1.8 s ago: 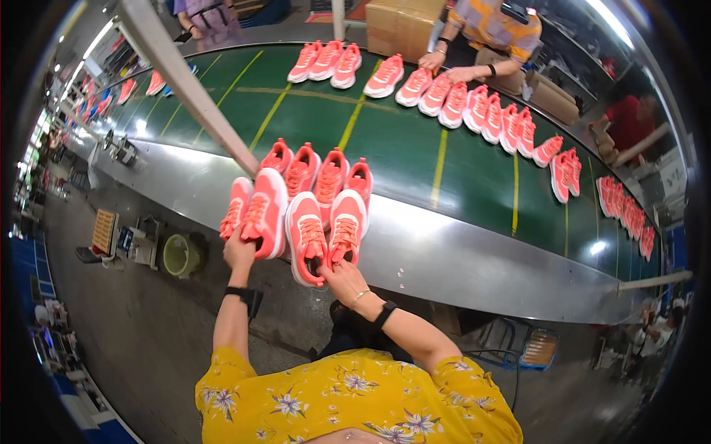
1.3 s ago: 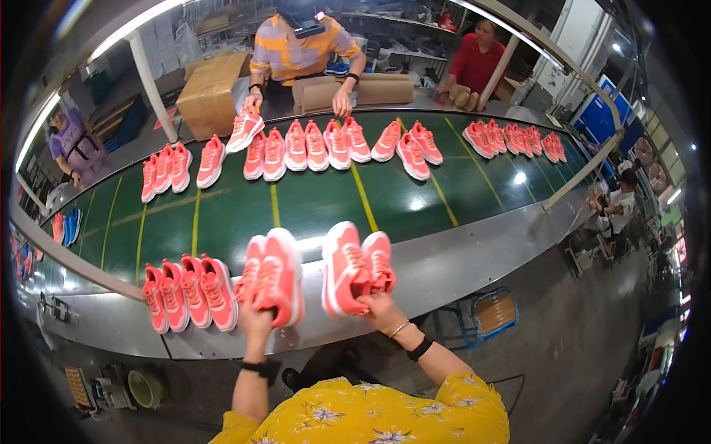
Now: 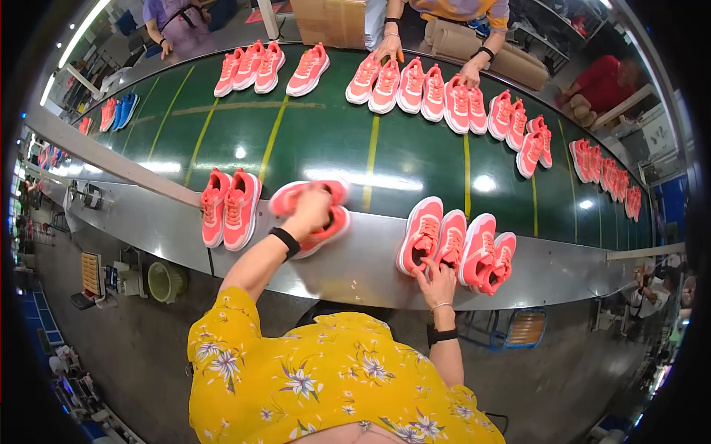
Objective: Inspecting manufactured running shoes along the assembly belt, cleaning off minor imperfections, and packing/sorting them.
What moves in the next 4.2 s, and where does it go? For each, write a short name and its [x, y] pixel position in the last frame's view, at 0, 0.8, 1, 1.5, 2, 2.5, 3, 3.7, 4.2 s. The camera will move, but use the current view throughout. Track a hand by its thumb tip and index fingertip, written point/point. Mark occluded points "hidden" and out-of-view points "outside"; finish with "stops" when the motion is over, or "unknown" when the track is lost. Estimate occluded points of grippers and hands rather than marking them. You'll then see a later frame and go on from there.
pair of coral running shoes: [434, 239] [434, 239] [434, 239] [434, 239] [434, 239] [437, 242] [427, 263] [485, 414] [469, 443]
pair of coral running shoes: [310, 214] [373, 245] [373, 245] [373, 245] [373, 245] [375, 245] [376, 243] [490, 386] [558, 389]
pair of coral running shoes: [228, 209] [233, 208] [234, 211] [307, 234] [308, 236] [310, 234] [322, 255] [469, 422] [556, 395]
left hand: [323, 210]/[324, 203] [244, 176]/[224, 158] [239, 187]/[235, 177] [300, 277]/[308, 274] [310, 288]/[316, 266] [331, 282]/[351, 266] [317, 249]/[325, 238] [470, 404]/[471, 394] [552, 396]/[551, 392]
right hand: [417, 271]/[427, 260] [418, 280]/[430, 264] [415, 278]/[428, 263] [413, 276]/[428, 266] [419, 288]/[427, 275] [406, 293]/[396, 277] [407, 286]/[409, 268] [469, 420]/[478, 412] [474, 429]/[477, 425]

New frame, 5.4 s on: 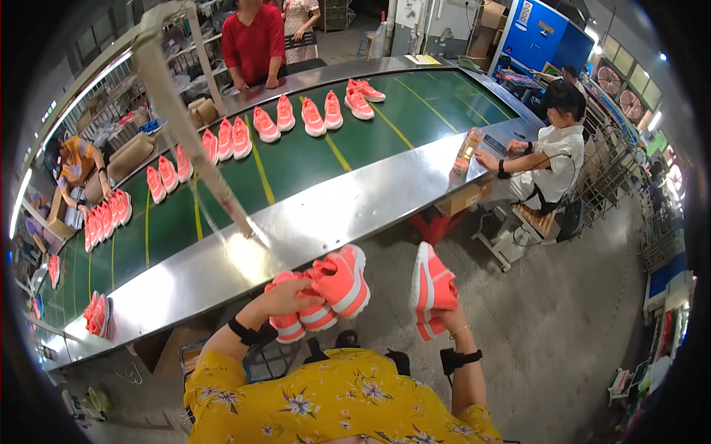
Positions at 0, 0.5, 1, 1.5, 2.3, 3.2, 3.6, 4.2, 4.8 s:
pair of coral running shoes: [433, 294] [418, 165] [415, 163] [415, 170] [426, 104] [414, 88] stops
pair of coral running shoes: [342, 280] [373, 178] [386, 188] [386, 188] [386, 188] [386, 188] [386, 188] [386, 188] [388, 178]
pair of coral running shoes: [300, 305] [328, 193] [331, 204] [333, 212] [376, 99] [373, 93] stops
coral running shoe: [368, 91] [368, 91] [368, 91] [368, 91] [368, 91] [350, 99] [352, 101] [344, 102] [344, 102]
left hand: [320, 302]/[324, 289] [367, 205]/[365, 195] [344, 224]/[355, 214] [339, 217]/[342, 216] [374, 90]/[368, 90] [379, 96]/[378, 89] [374, 107]/[369, 100] [363, 124]/[363, 119] [376, 222]/[379, 229]
right hand: [431, 305]/[435, 295] [407, 191]/[403, 180] [424, 189]/[414, 184] [420, 185]/[417, 186] [425, 93]/[426, 92] [407, 90]/[410, 80] [391, 88]/[395, 81] [387, 105]/[384, 102] [420, 195]/[412, 197]

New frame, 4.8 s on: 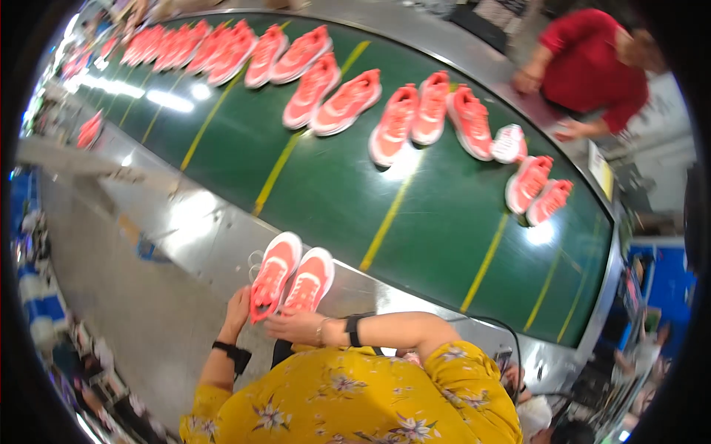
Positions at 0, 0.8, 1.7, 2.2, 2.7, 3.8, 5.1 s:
pair of coral running shoes: [90, 130] [90, 130] [90, 130] [90, 130] [90, 130] [90, 130] [104, 213]
pair of coral running shoes: [291, 280] [409, 242] [577, 231] [565, 224] stops
left hand: [248, 287]/[254, 291] [257, 275]/[258, 275] [302, 277]/[300, 278] [273, 327]/[273, 323] [193, 360]/[193, 352] [45, 236]/[41, 231] [106, 256]/[109, 254]
right hand: [286, 334]/[273, 327] [429, 253]/[427, 234] [563, 240]/[572, 239] [467, 205]/[463, 202] [219, 343]/[221, 337] [98, 216]/[99, 214] [90, 221]/[88, 214]

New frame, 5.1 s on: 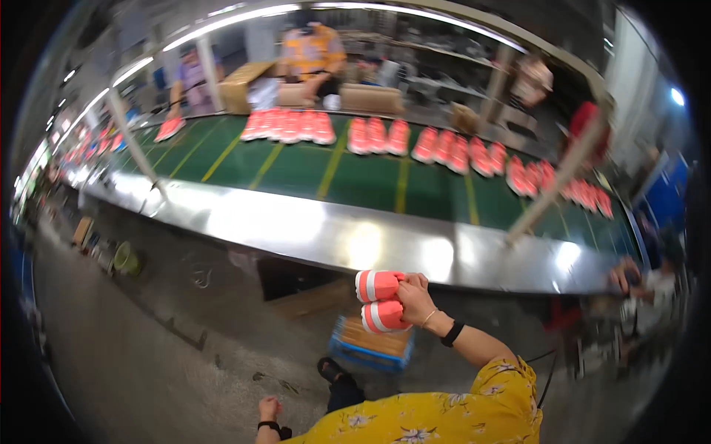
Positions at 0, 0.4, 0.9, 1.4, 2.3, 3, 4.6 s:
pair of coral running shoes: [383, 301] [504, 384] [555, 307] [588, 232] [616, 216] [616, 216] hidden
left hand: [276, 401]/[277, 398] [388, 386]/[387, 384] [496, 325]/[494, 323] [528, 269]/[526, 268] [543, 264]/[537, 266] [552, 322]/[545, 322] outside
right hand: [397, 304]/[393, 292] [526, 381]/[532, 371] [582, 299]/[585, 295] [612, 215]/[613, 217] [569, 206]/[569, 204] [551, 316]/[545, 320] [297, 370]/[301, 367]

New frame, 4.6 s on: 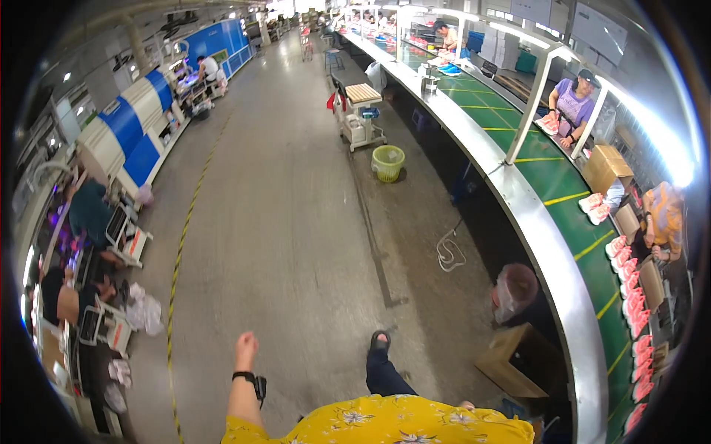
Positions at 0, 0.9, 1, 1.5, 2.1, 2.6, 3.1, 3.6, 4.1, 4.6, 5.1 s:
chair with slatted wooden seat: [360, 97] [360, 97] [360, 97] [360, 97] [364, 86] [370, 92] [371, 103] [383, 81] hidden hidden hidden
left hand: [251, 334]/[254, 334] [264, 181]/[266, 183] [270, 133]/[272, 133] [261, 151]/[260, 155] [281, 87]/[282, 88] [304, 87]/[304, 90] [379, 63]/[380, 64] [409, 70]/[410, 73] [443, 70]/[446, 69] [452, 72]/[456, 69] [443, 71]/[446, 71]
right hand: [455, 413]/[457, 412] [372, 222]/[375, 225] [375, 240]/[378, 244] [324, 101]/[323, 102] [353, 85]/[353, 87] [357, 92]/[353, 96] [352, 98]/[350, 100] [400, 84]/[397, 86] [419, 84]/[413, 83] [429, 86]/[425, 87] [427, 84]/[422, 85]

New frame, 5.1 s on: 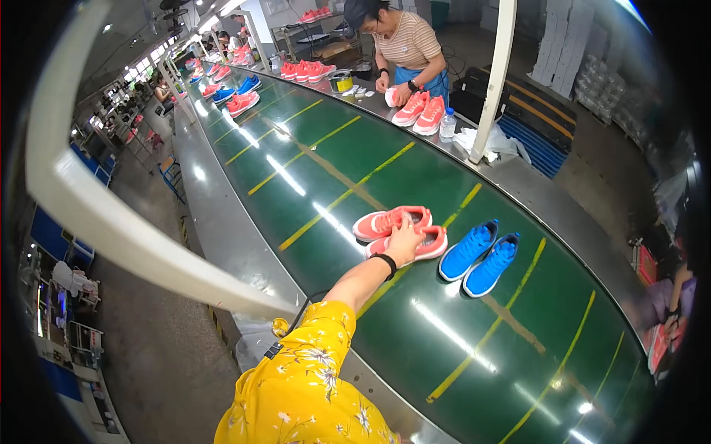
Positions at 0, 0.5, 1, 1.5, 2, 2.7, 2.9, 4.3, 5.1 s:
coral running shoe: [389, 222] [376, 388] [366, 406] [366, 398] [379, 416] [390, 420] [394, 425] [407, 429] [398, 415]
coral running shoe: [411, 244] [405, 368] [415, 397] [429, 414] [431, 430] [447, 436] [451, 443] outside [420, 443]
left hand: [413, 249]/[420, 236] [371, 398]/[384, 396] [352, 427]/[354, 404] [356, 416]/[364, 403] [363, 428]/[376, 421] [369, 440]/[379, 419] outside/[386, 421] outside/[391, 436] [369, 436]/[383, 425]
right hand: [416, 407]/[405, 420] [422, 428]/[408, 430] [402, 417]/[428, 405] [433, 431]/[430, 417] [433, 441]/[424, 425] outside/[450, 438] outside/[466, 443] outside outside

